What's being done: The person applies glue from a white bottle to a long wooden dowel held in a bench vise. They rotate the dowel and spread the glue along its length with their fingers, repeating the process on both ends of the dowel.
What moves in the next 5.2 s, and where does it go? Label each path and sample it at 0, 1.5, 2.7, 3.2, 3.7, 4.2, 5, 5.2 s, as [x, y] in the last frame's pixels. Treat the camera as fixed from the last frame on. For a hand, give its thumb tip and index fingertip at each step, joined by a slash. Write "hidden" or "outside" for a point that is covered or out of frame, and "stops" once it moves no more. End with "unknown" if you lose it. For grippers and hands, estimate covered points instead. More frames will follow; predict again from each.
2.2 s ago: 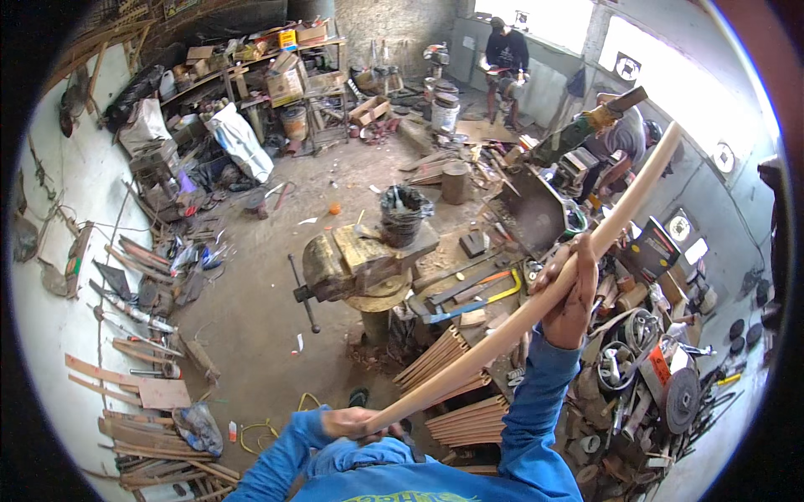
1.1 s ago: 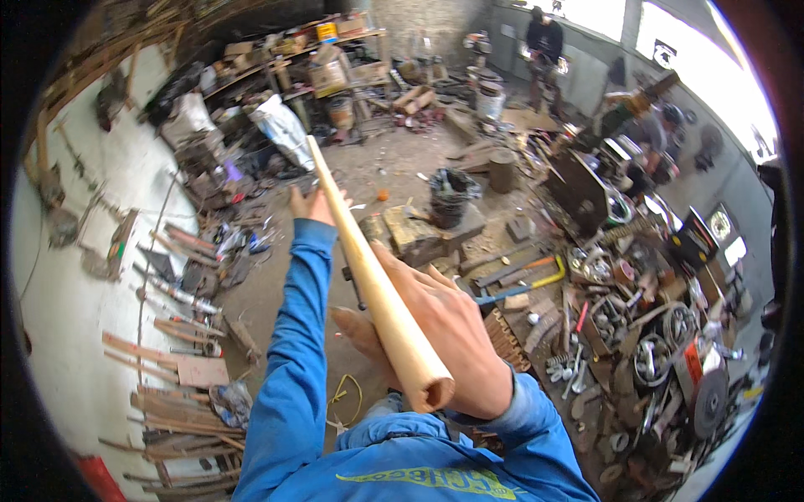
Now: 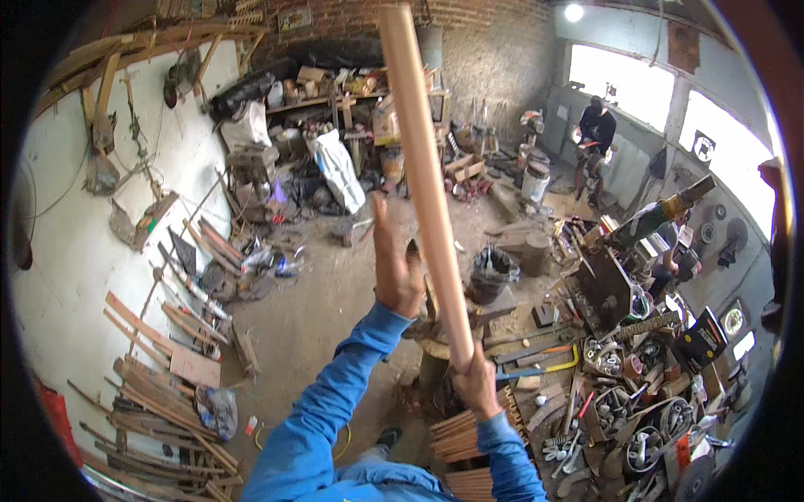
long wooden dowel: [430, 201] [455, 390] [439, 359] [438, 358] [435, 367] [438, 364] [448, 372] [448, 401]
metal vise handle bar: [383, 304] [383, 304] [383, 304] [383, 304] [374, 351] [375, 325] [380, 342] [378, 341]
left hand: [427, 238]/[403, 198] [437, 311]/[442, 306] [425, 287]/[426, 289] [424, 285]/[428, 287] [373, 298]/[362, 306] [377, 301]/[378, 315] [391, 393]/[391, 391] [392, 390]/[390, 388]
right hand: [453, 365]/[469, 346] [459, 472]/[471, 451] [450, 380]/[455, 378] [449, 377]/[453, 381] [447, 379]/[452, 383] [447, 377]/[451, 383] [450, 368]/[457, 367] [478, 301]/[485, 294]

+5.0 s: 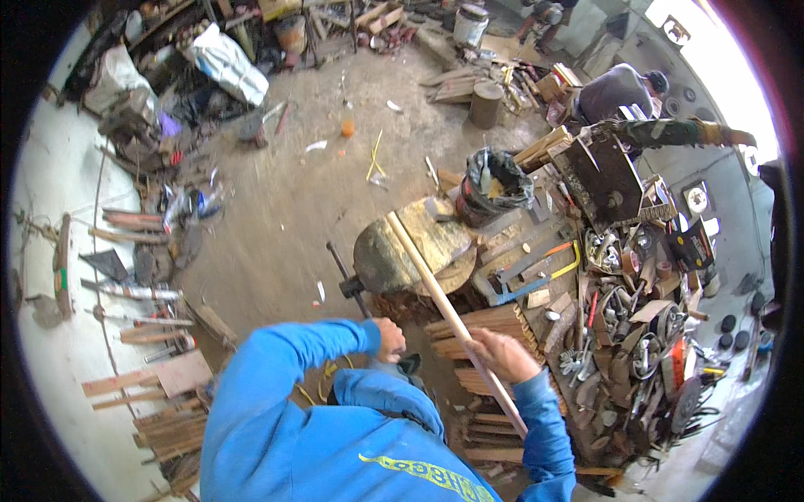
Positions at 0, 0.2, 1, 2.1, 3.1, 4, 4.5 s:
long wooden dowel: [452, 316] [463, 356] stops
metal vise handle bar: [352, 287] [350, 285] [371, 335] [379, 329] stops
left hand: [396, 360]/[393, 354] [396, 356]/[390, 351] [417, 407]/[416, 404] [335, 232]/[341, 228] [401, 337]/[437, 322] [432, 367]/[470, 343] [324, 219]/[324, 211]
right hand: [470, 343]/[475, 332] [499, 259]/[504, 242] [495, 213]/[504, 209] [399, 245]/[403, 244] [499, 398]/[505, 399] [529, 428]/[535, 424] [494, 191]/[497, 186]

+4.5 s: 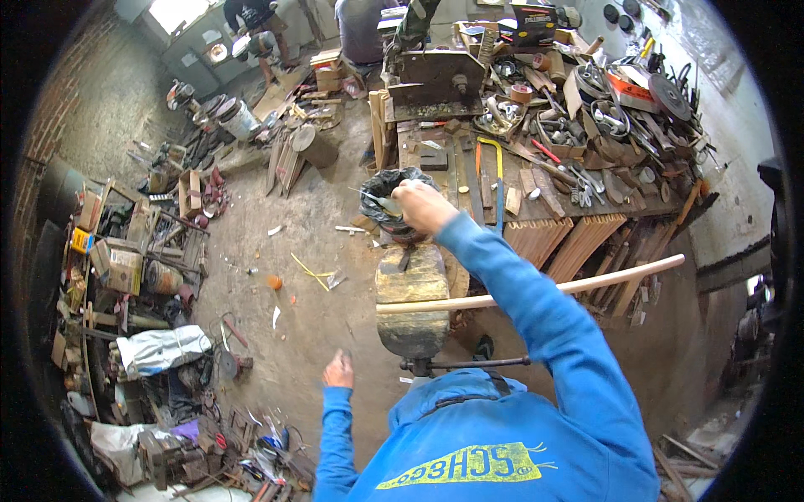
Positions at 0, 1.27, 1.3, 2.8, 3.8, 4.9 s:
white glue bottle: [388, 205] [388, 205] [388, 205] [388, 205] [388, 205] [363, 245]
left hand: [348, 356]/[340, 352] [338, 314]/[331, 298] [339, 315]/[332, 300] [647, 309]/[649, 268] [439, 335]/[409, 304] [324, 255]/[321, 229]
right hand: [400, 205]/[396, 198] [683, 262]/[682, 260] [679, 262]/[679, 258] [672, 374]/[672, 376] [525, 278]/[530, 268] [369, 238]/[362, 239]

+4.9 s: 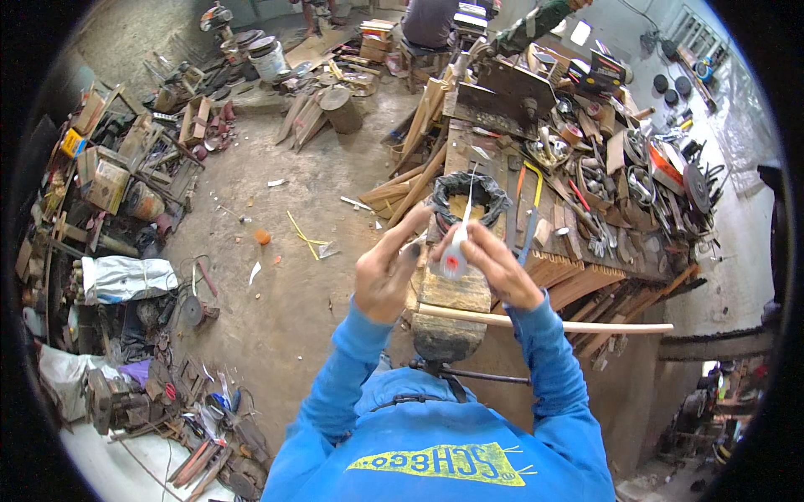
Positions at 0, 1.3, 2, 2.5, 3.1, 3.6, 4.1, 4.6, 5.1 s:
white glue bottle: [456, 248] hidden [359, 328] [400, 360] [439, 363] [430, 361] [435, 362] [473, 371] [466, 363]
left hand: [413, 247]/[417, 218] [263, 235]/[261, 226] [373, 311]/[370, 263] [396, 356]/[412, 355] [383, 342]/[389, 334] [323, 332]/[316, 313] [329, 329]/[327, 319] unknown
right hand: [464, 243]/[448, 240] [272, 230]/[268, 224] [342, 345]/[367, 292] [391, 365]/[382, 365] [437, 364]/[451, 364] [426, 361]/[441, 361] [431, 362]/[446, 363] [476, 372]/[483, 376] [470, 364]/[479, 366]

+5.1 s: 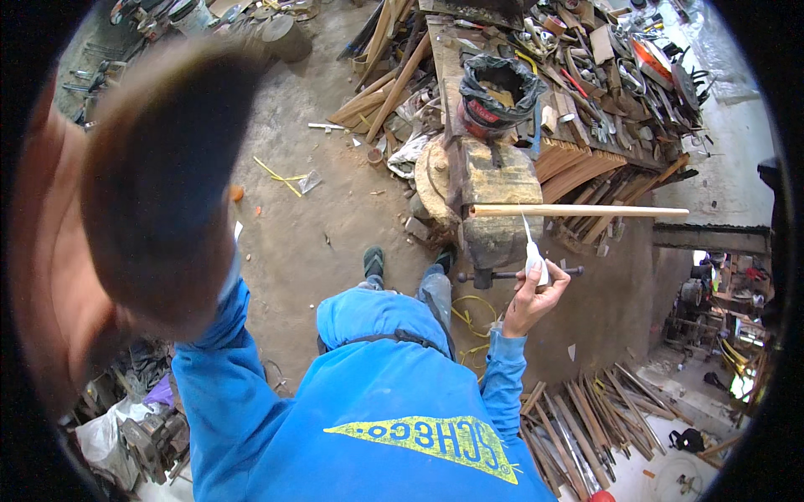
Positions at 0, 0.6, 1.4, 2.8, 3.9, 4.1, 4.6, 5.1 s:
white glue bottle: [535, 264] [524, 271] [527, 268] [536, 265] [570, 260] [554, 263] [592, 263] [585, 261]
right hand: [539, 264]/[544, 264] [522, 271]/[532, 270] [522, 267]/[535, 267] [534, 263]/[544, 264] [570, 259]/[579, 260] [553, 262]/[562, 263] [592, 263]/[598, 260] [585, 259]/[593, 257]

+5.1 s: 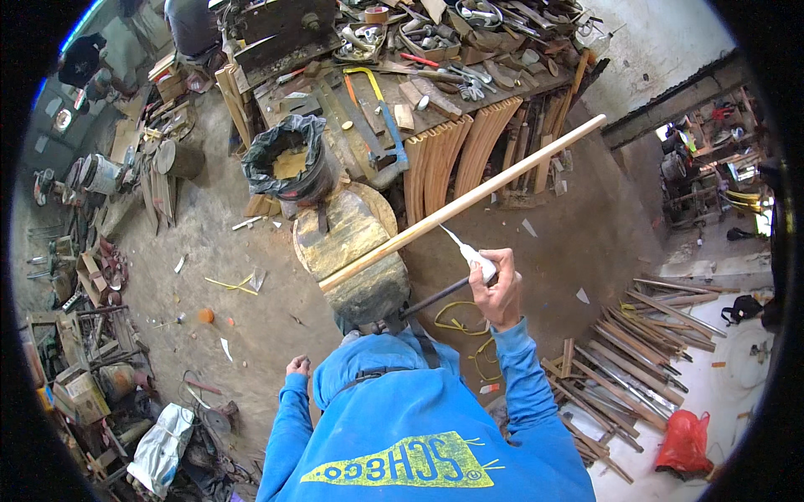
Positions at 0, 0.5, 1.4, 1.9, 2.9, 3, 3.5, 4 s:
white glue bottle: [479, 262] [482, 259] [523, 231] [552, 209] [589, 175] [591, 172] [605, 159] [615, 149]
left hand: [306, 359]/[306, 356] [310, 364]/[310, 361] [319, 368]/[318, 366] [325, 367]/[326, 365] [331, 364]/[332, 362] stops
right hand: [477, 261]/[488, 252] [477, 260]/[488, 252] [517, 229]/[528, 222] [548, 207]/[558, 204] [586, 172]/[595, 171] [589, 169]/[598, 169] [602, 156]/[611, 156] [613, 146]/[621, 145]

